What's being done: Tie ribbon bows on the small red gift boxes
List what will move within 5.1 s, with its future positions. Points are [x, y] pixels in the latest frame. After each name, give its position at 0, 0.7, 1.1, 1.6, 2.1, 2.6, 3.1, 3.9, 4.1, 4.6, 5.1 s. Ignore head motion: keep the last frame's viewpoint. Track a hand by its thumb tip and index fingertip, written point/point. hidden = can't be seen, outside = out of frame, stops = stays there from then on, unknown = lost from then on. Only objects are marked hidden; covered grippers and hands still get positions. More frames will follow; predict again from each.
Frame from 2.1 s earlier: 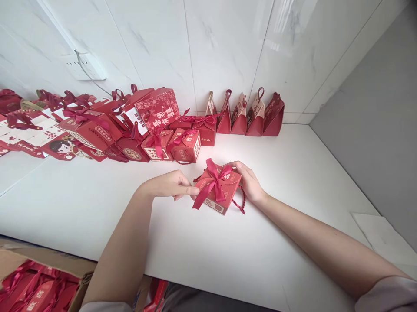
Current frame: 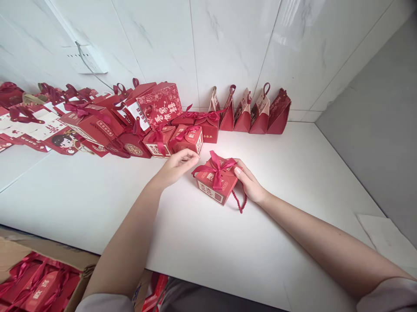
left hand: [199, 159]/[198, 161] [206, 167]/[194, 174] [198, 163]/[189, 170] [200, 173]/[195, 178] [200, 191]/[199, 190] [196, 159]/[195, 170] [201, 158]/[197, 165] [198, 171]/[194, 177] [195, 156]/[196, 167] [208, 164]/[193, 171] [199, 161]/[186, 168]

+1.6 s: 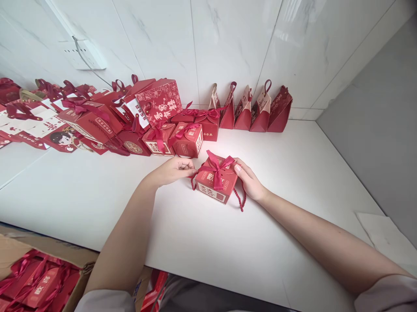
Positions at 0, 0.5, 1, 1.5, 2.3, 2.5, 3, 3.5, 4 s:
left hand: [200, 171]/[195, 177] [200, 189]/[199, 188] [195, 157]/[194, 168] [201, 156]/[197, 163] [198, 169]/[194, 175] [194, 154]/[195, 165] [207, 162]/[192, 169] [199, 159]/[186, 166] [198, 164]/[187, 170]
right hand: [234, 165]/[226, 167] [236, 161]/[230, 159] [235, 165]/[224, 164] stops

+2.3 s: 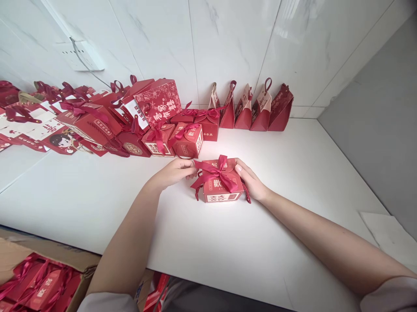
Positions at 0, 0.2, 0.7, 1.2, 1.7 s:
left hand: [199, 169]/[194, 176] [195, 155]/[196, 166] [208, 163]/[193, 170] [199, 159]/[186, 167] [199, 164]/[187, 171]

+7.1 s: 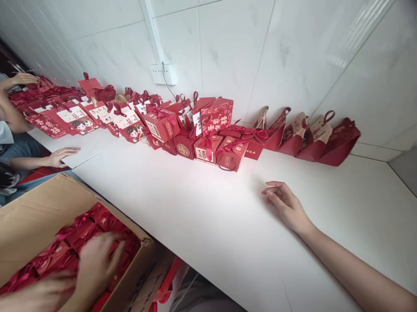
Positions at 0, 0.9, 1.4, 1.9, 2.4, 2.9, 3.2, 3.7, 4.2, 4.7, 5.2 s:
red gift box with ribbon bow and cord handles: [231, 153] [234, 160] [229, 212] [250, 199] [249, 187] [258, 189] [255, 186] [259, 187] [267, 206] [276, 224] [269, 215]
left hand: [118, 239]/[119, 242] [257, 145]/[244, 135] [239, 199]/[245, 180] [253, 192]/[250, 163] [247, 175]/[236, 177] [254, 179]/[244, 192] [261, 195]/[255, 211] [251, 194]/[245, 208] [245, 210]/[237, 219] [285, 218]/[280, 205] [269, 207]/[273, 207]
right hand: [269, 192]/[268, 186] [264, 191]/[261, 185] [264, 196]/[263, 187] [267, 223]/[279, 201] [268, 202]/[265, 197] [272, 215]/[268, 217] [270, 203]/[268, 202] [291, 194]/[290, 183] [286, 192]/[299, 205] [286, 193]/[293, 209] [290, 199]/[305, 213]

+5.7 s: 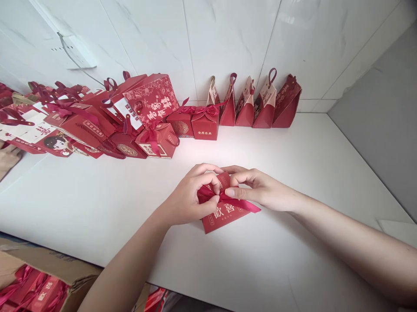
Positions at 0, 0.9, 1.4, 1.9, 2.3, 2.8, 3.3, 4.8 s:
red gift box with ribbon bow and cord handles: [224, 205] [223, 207] [225, 207] [225, 208] [223, 208] [230, 201] stops
left hand: [216, 197]/[219, 197] [211, 193]/[208, 185] [207, 207]/[198, 209] [212, 201]/[200, 195] [210, 197]/[206, 181] [213, 194]/[204, 202] [221, 192]/[220, 193] [209, 178]/[206, 167]
right hand: [226, 192]/[241, 201] [232, 188]/[237, 202] [234, 208]/[242, 209] [235, 207]/[245, 210] [243, 222]/[249, 214] [239, 187]/[240, 186] [248, 182]/[259, 193] [244, 192]/[242, 184]

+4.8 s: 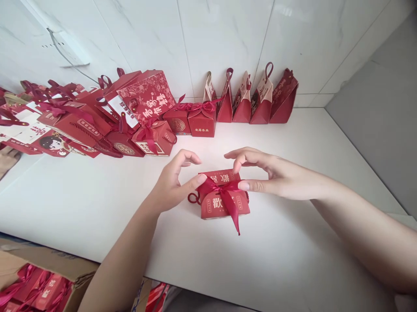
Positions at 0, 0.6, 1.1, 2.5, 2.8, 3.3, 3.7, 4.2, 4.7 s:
red gift box with ribbon bow and cord handles: [223, 195] [215, 199] [216, 191] [223, 183] [222, 184] [225, 184] [227, 184] [227, 185] [230, 184]
left hand: [205, 175]/[202, 164] [207, 190]/[196, 187] [199, 196]/[190, 206] [203, 186]/[197, 197] [204, 184]/[202, 197] [205, 185]/[204, 197] [205, 187]/[206, 197] [208, 182]/[206, 202] [208, 181]/[208, 199]
right hand: [239, 188]/[238, 180] [240, 221]/[211, 196] [240, 205]/[225, 200] [241, 176]/[251, 189] [234, 176]/[246, 187] [238, 176]/[251, 183] [238, 165]/[235, 174] [236, 174]/[247, 187] [241, 156]/[230, 172]

